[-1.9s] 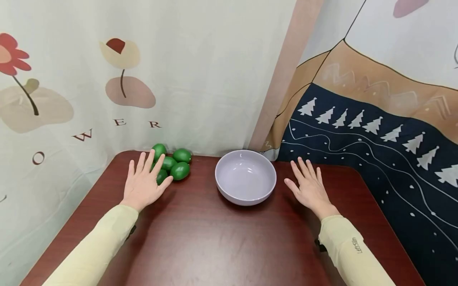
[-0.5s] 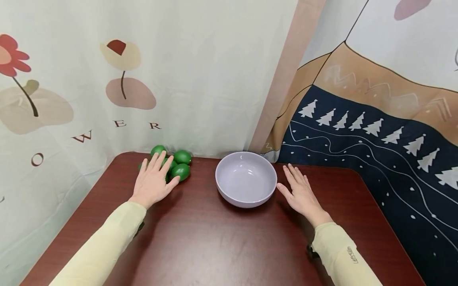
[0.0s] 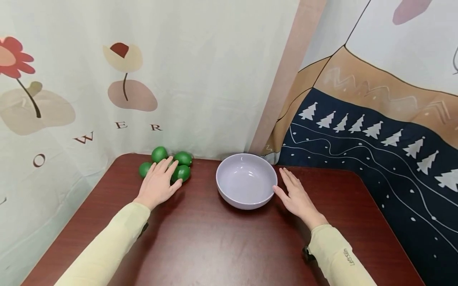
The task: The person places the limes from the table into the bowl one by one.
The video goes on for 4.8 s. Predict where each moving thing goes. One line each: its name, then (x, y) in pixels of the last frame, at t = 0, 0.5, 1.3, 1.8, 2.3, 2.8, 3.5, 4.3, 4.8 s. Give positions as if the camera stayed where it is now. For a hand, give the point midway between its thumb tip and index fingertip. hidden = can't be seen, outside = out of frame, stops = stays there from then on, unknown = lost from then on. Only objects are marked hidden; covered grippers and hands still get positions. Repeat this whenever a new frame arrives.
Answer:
green lime: (182, 173) (182, 173) (182, 173) (182, 173) (182, 173) (184, 174) (185, 174) (188, 170) (191, 168)
left hand: (172, 171) (172, 172) (177, 171) (177, 171) (178, 173) (176, 173) (178, 174) (182, 170) (185, 167)

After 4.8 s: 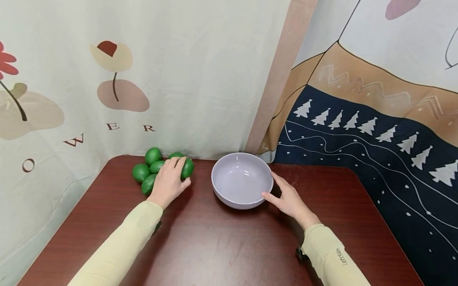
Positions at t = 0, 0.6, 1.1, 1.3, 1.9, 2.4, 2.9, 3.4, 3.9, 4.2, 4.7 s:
green lime: (185, 168) (189, 166) (193, 163) (194, 163) (200, 163) (206, 163) (212, 165) (216, 167) (220, 169) (222, 171) (225, 174)
left hand: (179, 168) (183, 164) (186, 163) (188, 163) (194, 162) (201, 162) (206, 165) (210, 167) (214, 170) (217, 171) (220, 175)

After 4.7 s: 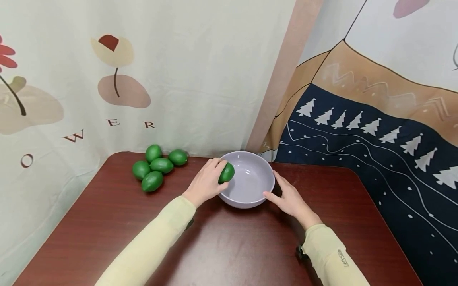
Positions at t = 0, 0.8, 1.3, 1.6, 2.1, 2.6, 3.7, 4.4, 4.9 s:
green lime: (226, 173) (229, 177) (231, 179) (231, 180) (231, 181) (230, 182) stops
left hand: (221, 173) (224, 178) (225, 180) (225, 182) (225, 182) (225, 182) (224, 181) (213, 176) (201, 175)

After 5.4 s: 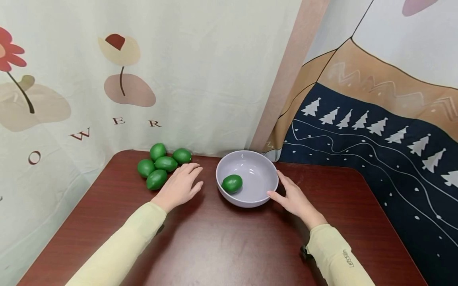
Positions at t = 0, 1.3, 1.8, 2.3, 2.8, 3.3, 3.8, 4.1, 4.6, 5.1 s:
left hand: (195, 175) (169, 175) (161, 175) (156, 175) (153, 176) stops

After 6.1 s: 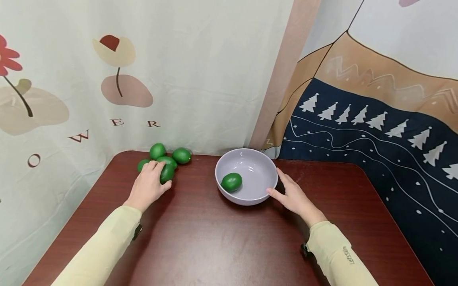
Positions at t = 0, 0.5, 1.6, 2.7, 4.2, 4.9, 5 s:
green lime: (165, 173) (169, 171) (175, 168) (180, 167) (200, 164) (205, 164) (207, 164)
left hand: (160, 172) (163, 170) (169, 167) (175, 166) (194, 163) (200, 163) (201, 163)

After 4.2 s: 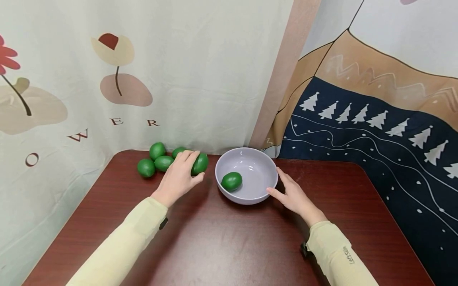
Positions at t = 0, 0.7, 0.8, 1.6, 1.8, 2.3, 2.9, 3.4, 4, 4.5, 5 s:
green lime: (200, 164) (205, 163) (206, 163) (215, 166) (217, 167) (223, 170) (229, 173) (233, 176) (237, 179) (239, 183) (241, 184)
left hand: (194, 163) (200, 163) (201, 163) (210, 165) (212, 166) (218, 169) (224, 172) (229, 176) (233, 180) (236, 183) (237, 183)

